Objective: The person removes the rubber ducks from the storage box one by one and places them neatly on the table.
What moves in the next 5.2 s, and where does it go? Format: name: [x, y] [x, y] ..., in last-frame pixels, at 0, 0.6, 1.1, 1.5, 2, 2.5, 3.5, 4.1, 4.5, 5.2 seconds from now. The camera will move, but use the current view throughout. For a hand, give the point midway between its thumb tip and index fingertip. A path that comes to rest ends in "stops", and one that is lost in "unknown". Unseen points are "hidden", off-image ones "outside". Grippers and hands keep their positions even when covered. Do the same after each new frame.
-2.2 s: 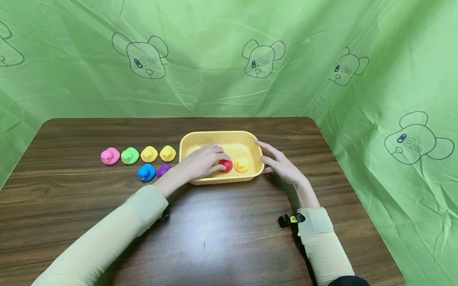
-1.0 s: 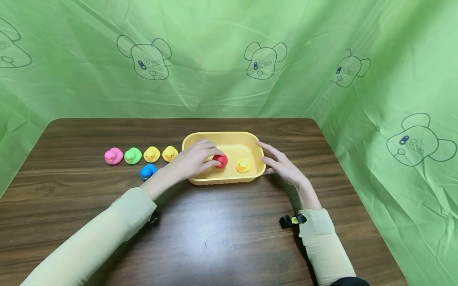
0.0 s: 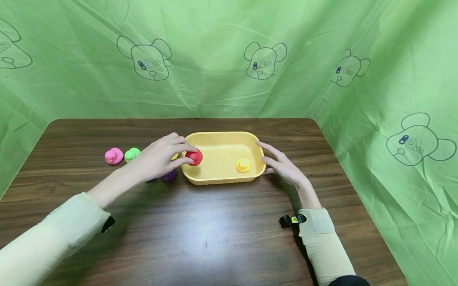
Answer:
red rubber duck: [194, 157] [175, 158] [157, 162] [140, 167] [130, 170] [129, 172] stops
left hand: [192, 158] [173, 160] [152, 165] [134, 171] [124, 174] [124, 175] [126, 176] [122, 171] [134, 166] [189, 160]

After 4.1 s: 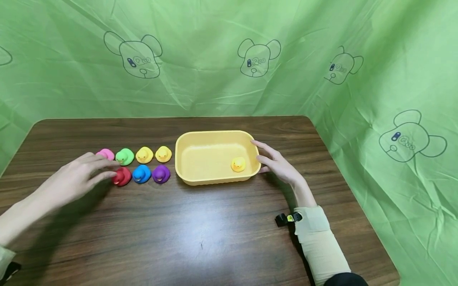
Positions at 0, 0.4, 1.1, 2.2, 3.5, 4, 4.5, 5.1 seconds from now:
left hand: [113, 173] [125, 168] [183, 160] [227, 159] [241, 158] [241, 160] stops

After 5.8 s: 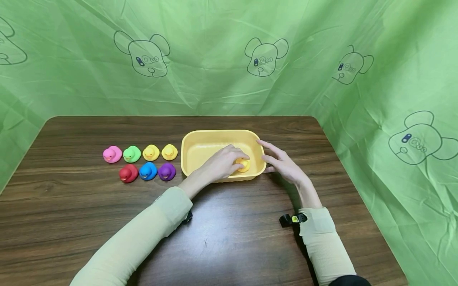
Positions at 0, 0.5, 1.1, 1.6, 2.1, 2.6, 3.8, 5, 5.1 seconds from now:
yellow rubber duck: [243, 164] [242, 164] [241, 163] [237, 160] [230, 158] [223, 157] [209, 156] [189, 156] [187, 156]
left hand: [246, 163] [246, 164] [246, 162] [242, 159] [235, 155] [227, 155] [211, 155] [189, 156] [187, 156]

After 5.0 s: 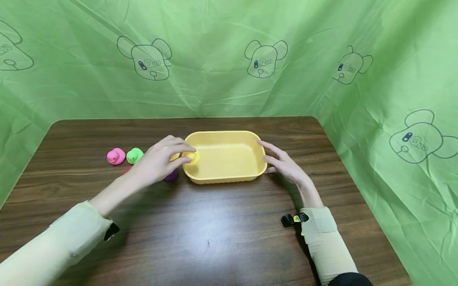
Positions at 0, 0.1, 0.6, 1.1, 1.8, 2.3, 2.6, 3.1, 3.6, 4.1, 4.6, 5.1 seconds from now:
yellow rubber duck: [191, 157] [189, 157] [177, 157] [166, 156] [143, 158] [131, 160] [123, 162] [115, 168] [112, 172] stops
left hand: [191, 157] [189, 157] [174, 158] [161, 157] [138, 160] [124, 163] [116, 164] [107, 169] [104, 174] [105, 176] stops

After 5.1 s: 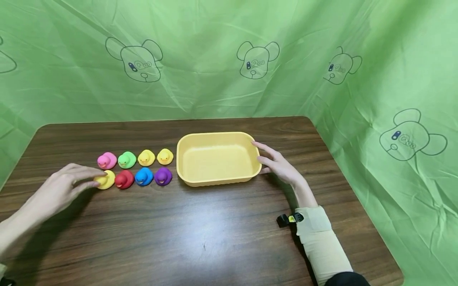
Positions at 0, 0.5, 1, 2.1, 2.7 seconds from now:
left hand: [99, 181] [98, 181] [97, 177] [123, 164] [146, 172]

